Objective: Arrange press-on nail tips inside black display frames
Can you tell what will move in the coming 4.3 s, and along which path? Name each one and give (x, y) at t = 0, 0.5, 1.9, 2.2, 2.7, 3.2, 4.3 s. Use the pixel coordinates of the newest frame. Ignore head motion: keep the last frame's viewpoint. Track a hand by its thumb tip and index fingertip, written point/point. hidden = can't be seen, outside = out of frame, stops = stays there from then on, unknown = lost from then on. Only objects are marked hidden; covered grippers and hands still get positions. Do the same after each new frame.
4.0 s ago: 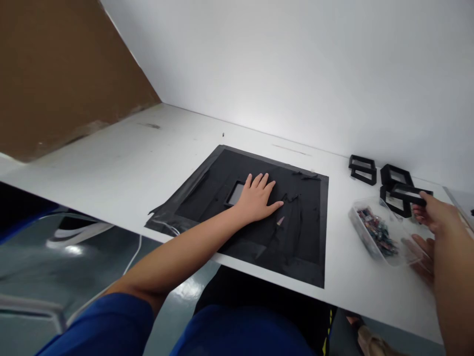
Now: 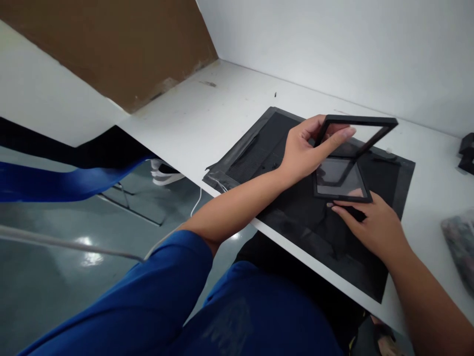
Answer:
black hinged display frame with clear film: (350, 160) (332, 163) (339, 169) (339, 169) (355, 169) (330, 119) (355, 214)
pink press-on nail tip: (330, 205) (327, 208) hidden (343, 220) (402, 217) (365, 206) hidden
left hand: (352, 129)/(345, 132) (342, 150)/(335, 143) (347, 155)/(340, 154) (347, 155)/(341, 154) (358, 149)/(356, 146) (324, 94)/(326, 110) (357, 209)/(349, 198)
right hand: (338, 208)/(335, 203) (334, 209)/(330, 207) (336, 232)/(334, 236) (345, 224)/(349, 226) (425, 203)/(431, 206) (374, 203)/(374, 206) (391, 227)/(396, 232)

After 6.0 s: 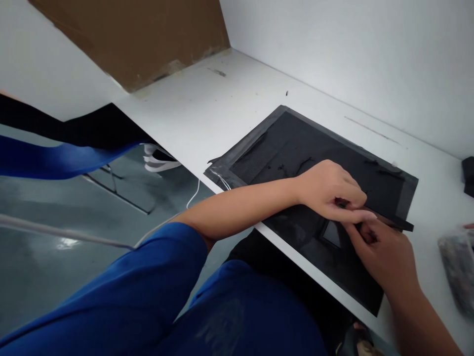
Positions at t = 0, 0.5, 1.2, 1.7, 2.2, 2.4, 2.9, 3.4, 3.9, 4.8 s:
black hinged display frame with clear film: (355, 225) (384, 216) (384, 216) (384, 216) (384, 216) (384, 216) (356, 217) (355, 216) (360, 220) (358, 215)
pink press-on nail tip: hidden hidden hidden (378, 242) (357, 221) (346, 215) (344, 210) (342, 205) stops
left hand: (374, 221)/(340, 209) (367, 256)/(347, 231) (390, 242)/(373, 237) (394, 242)/(375, 242) (382, 196)/(335, 207) (382, 191)/(339, 203) (380, 199)/(371, 181) (373, 205)/(360, 192) (367, 203)/(365, 189) (364, 201)/(349, 192)
right hand: (348, 222)/(362, 239) (375, 227)/(362, 235) (369, 242)/(370, 245) (365, 246)/(398, 221) (354, 236)/(361, 215) (345, 225)/(348, 211) (341, 217)/(343, 205) (371, 230)/(364, 216) (463, 298)/(471, 294) outside

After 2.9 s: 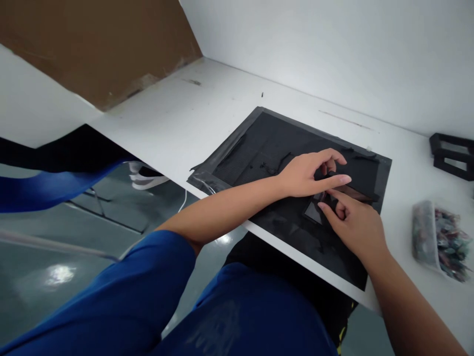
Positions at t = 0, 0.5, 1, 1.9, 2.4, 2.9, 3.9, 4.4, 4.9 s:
black hinged display frame with clear film: (333, 201) (333, 200) (340, 204) (341, 201) (340, 201) (342, 202) (344, 202) (344, 195) (344, 195)
dark pink press-on nail tip: hidden hidden hidden hidden hidden hidden hidden outside (434, 241)
left hand: (349, 180)/(343, 166) (345, 187)/(334, 177) (342, 186)/(338, 174) (339, 185)/(326, 179) (339, 185)/(329, 180) (335, 183)/(335, 171) (334, 184)/(339, 173) (335, 184)/(340, 170) (331, 169)/(326, 150)
right hand: (323, 204)/(325, 193) (348, 211)/(343, 199) (441, 262)/(449, 257) (461, 262)/(465, 258) unknown

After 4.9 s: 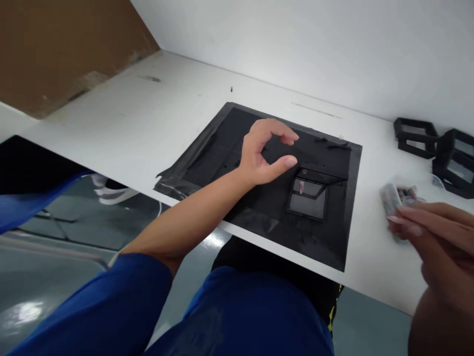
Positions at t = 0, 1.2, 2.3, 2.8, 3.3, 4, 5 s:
dark pink press-on nail tip: (393, 219) hidden hidden hidden hidden (321, 212) (310, 188)
left hand: (294, 161)/(293, 142) (317, 218)/(319, 214) (314, 231)/(319, 218) (323, 230)/(319, 223) (324, 224)/(317, 218) (323, 221)/(308, 217) (297, 256)/(282, 232)
right hand: (398, 231)/(404, 209) (325, 221)/(320, 215) (328, 222)/(318, 221) (320, 224)/(316, 211) (321, 224)/(318, 202) (322, 227)/(323, 200) (311, 199)/(312, 185)

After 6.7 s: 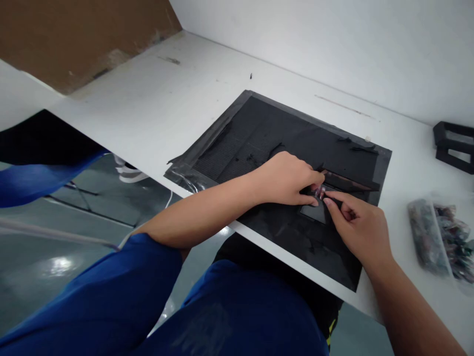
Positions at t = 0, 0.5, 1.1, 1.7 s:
left hand: (315, 201)/(311, 188) (313, 198)/(306, 186) (314, 201)/(319, 180) (315, 200)/(316, 187)

